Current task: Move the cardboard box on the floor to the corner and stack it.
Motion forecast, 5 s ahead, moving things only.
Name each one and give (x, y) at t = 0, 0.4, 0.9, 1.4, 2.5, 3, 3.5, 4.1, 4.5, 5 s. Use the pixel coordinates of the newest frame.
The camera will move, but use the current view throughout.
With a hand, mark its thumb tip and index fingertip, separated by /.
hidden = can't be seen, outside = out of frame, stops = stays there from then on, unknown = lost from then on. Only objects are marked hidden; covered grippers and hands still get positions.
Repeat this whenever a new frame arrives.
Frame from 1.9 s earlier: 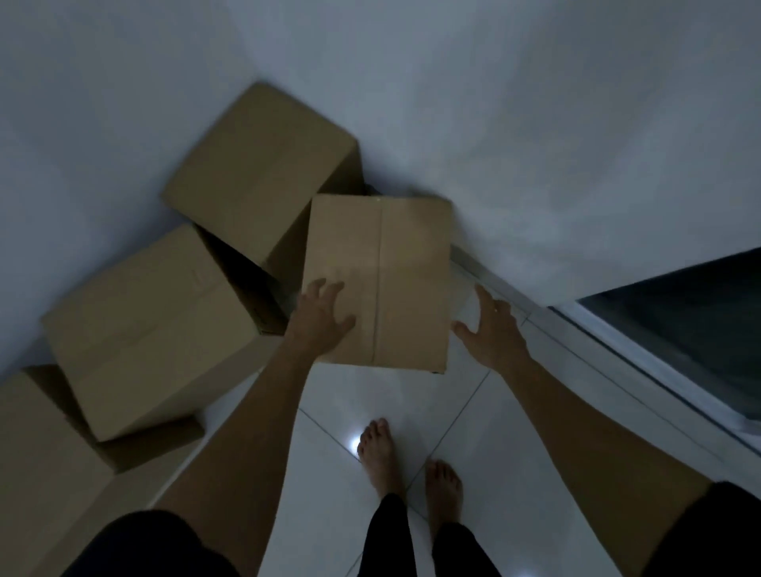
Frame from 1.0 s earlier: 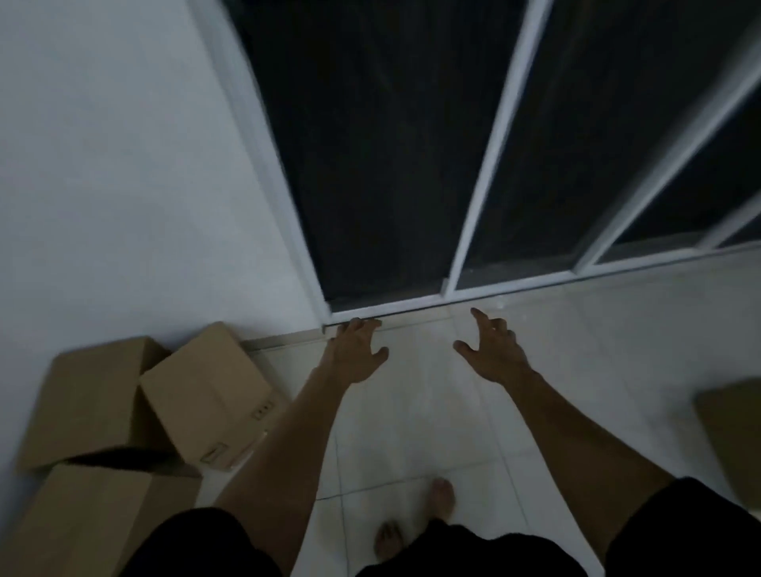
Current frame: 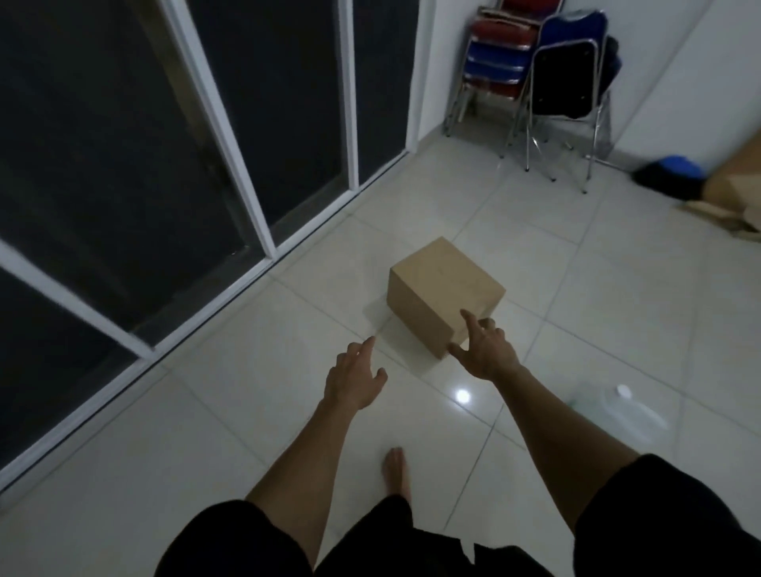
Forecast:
brown cardboard box with clear tape: (444, 294) (444, 294) (444, 294) (444, 294) (434, 270) (419, 305) (384, 505) outside outside outside
left hand: (384, 366)/(371, 334) (449, 281)/(432, 264) (476, 257)/(452, 253) (465, 296)/(440, 293) (472, 267)/(439, 270) (485, 314)/(446, 336) (478, 567)/outside outside unknown
right hand: (446, 344)/(466, 310) (483, 270)/(492, 246) (501, 243)/(495, 227) (480, 277)/(478, 261) (483, 244)/(477, 220) (486, 264)/(463, 233) (442, 450)/(396, 398) outside outside outside

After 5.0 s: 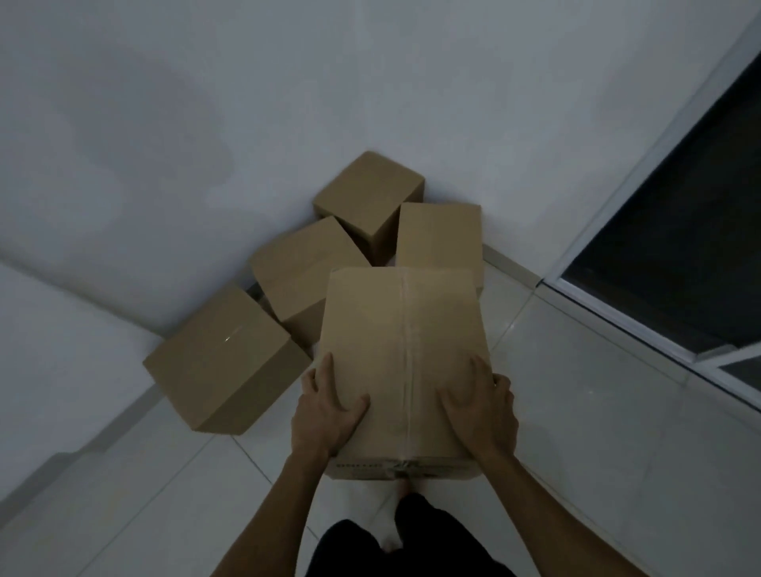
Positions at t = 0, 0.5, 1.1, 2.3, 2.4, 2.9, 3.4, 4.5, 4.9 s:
brown cardboard box with clear tape: (404, 369) (405, 348) (394, 343) stops
left hand: (369, 393)/(326, 354) (369, 350)/(349, 324) (360, 352)/(345, 323) (463, 485)/(493, 456) (479, 576)/(516, 545) outside outside outside outside
right hand: (439, 386)/(478, 356) (414, 363)/(444, 349) (396, 373)/(421, 351) outside outside outside unknown

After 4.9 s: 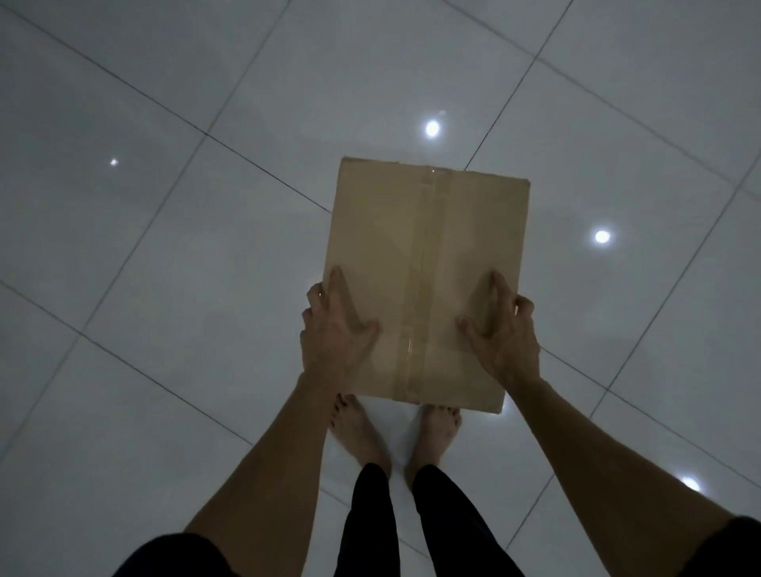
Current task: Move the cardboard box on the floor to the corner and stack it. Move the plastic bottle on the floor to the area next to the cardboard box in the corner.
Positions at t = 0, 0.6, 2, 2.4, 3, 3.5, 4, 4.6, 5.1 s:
brown cardboard box with brown tape: (424, 285) (304, 283) outside outside outside outside stops
left hand: (381, 321)/(335, 269) (72, 559)/outside unknown
right hand: (456, 317)/(498, 274) (402, 385)/(491, 177) unknown

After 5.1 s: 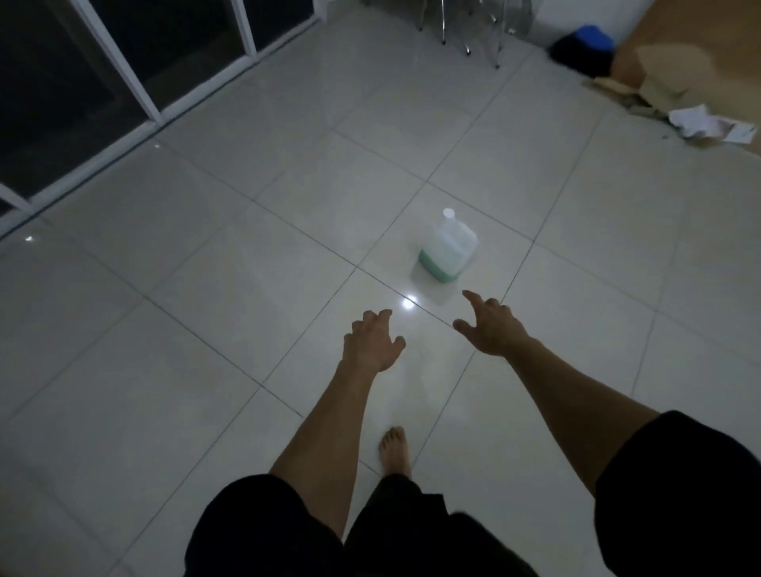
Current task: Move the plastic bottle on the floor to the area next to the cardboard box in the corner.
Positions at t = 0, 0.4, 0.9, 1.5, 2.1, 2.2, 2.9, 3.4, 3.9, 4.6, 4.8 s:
plastic jug of green liquid: (448, 247) (448, 247) (448, 247) (443, 246) (406, 225) (392, 223) (138, 468) outside outside outside outside
left hand: (402, 337)/(387, 311) (430, 258)/(412, 246) (456, 255)/(437, 250) (447, 239)/(431, 240) (410, 201)/(381, 218) (397, 197)/(366, 218) (96, 504)/(67, 555) outside outside outside outside
right hand: (455, 321)/(469, 290) (477, 236)/(485, 220) (457, 228)/(463, 217) (443, 217)/(446, 209) (411, 178)/(398, 164) (398, 172)/(381, 156) (36, 489)/(9, 459) outside unknown

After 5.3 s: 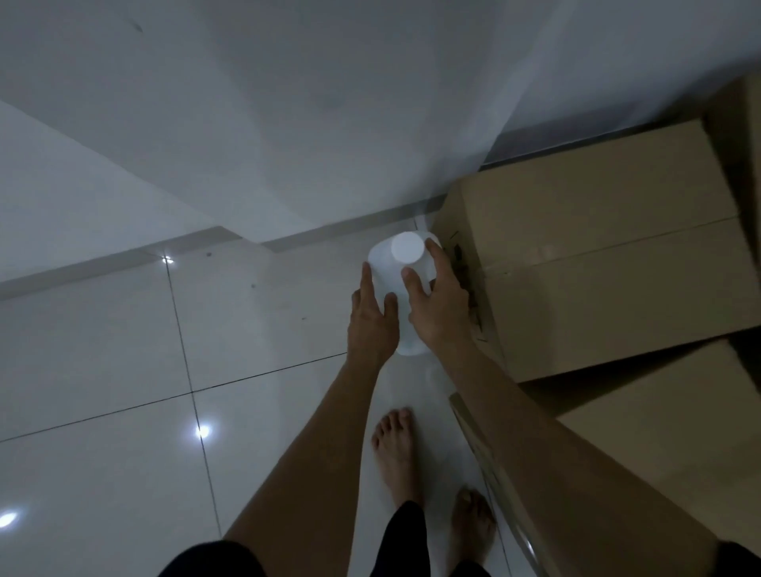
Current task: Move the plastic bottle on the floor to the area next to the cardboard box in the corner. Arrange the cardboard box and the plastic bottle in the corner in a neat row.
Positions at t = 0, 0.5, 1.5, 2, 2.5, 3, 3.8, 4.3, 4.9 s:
plastic jug of green liquid: (403, 292) (422, 305) stops
left hand: (395, 289)/(365, 263) (457, 367)/(437, 319) unknown
right hand: (404, 268)/(430, 240) (541, 344)/(543, 306) unknown

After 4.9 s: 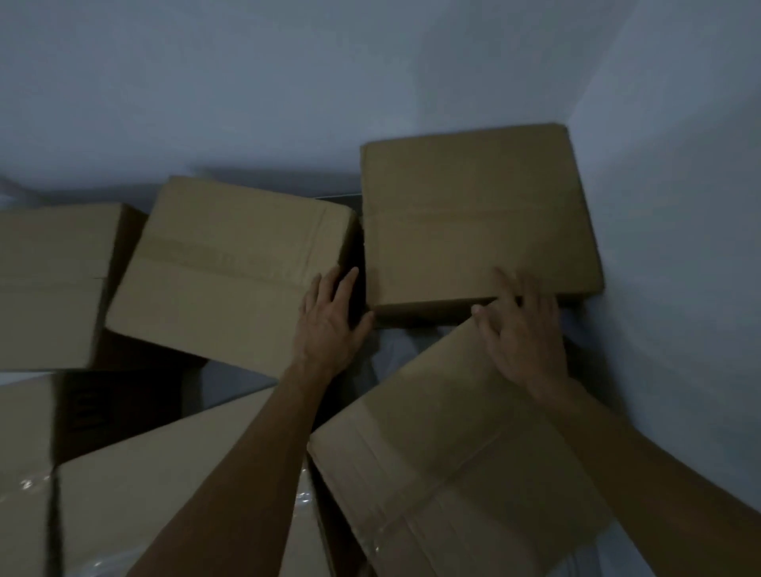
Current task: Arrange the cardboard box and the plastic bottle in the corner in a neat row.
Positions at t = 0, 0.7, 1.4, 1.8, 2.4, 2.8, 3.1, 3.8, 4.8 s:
brown cardboard box with brown tape: (232, 274) (245, 273) (268, 248) stops
brown cardboard box with clear tape: (59, 285) (59, 285) (59, 285) (59, 285) (59, 285) (59, 285) (44, 287) (55, 269) outside
left hand: (372, 308)/(349, 264) (210, 357)/(190, 306) (246, 325)/(228, 278) (242, 307)/(226, 262) (12, 368)/outside outside outside outside (11, 350)/(18, 314)
right hand: (480, 303)/(497, 269) (243, 368)/(264, 323) (300, 319)/(311, 274) (300, 306)/(305, 262) (100, 357)/(129, 303) outside/(7, 336) (33, 369)/(46, 329) (91, 333)/(99, 296) (89, 332)/(116, 295)

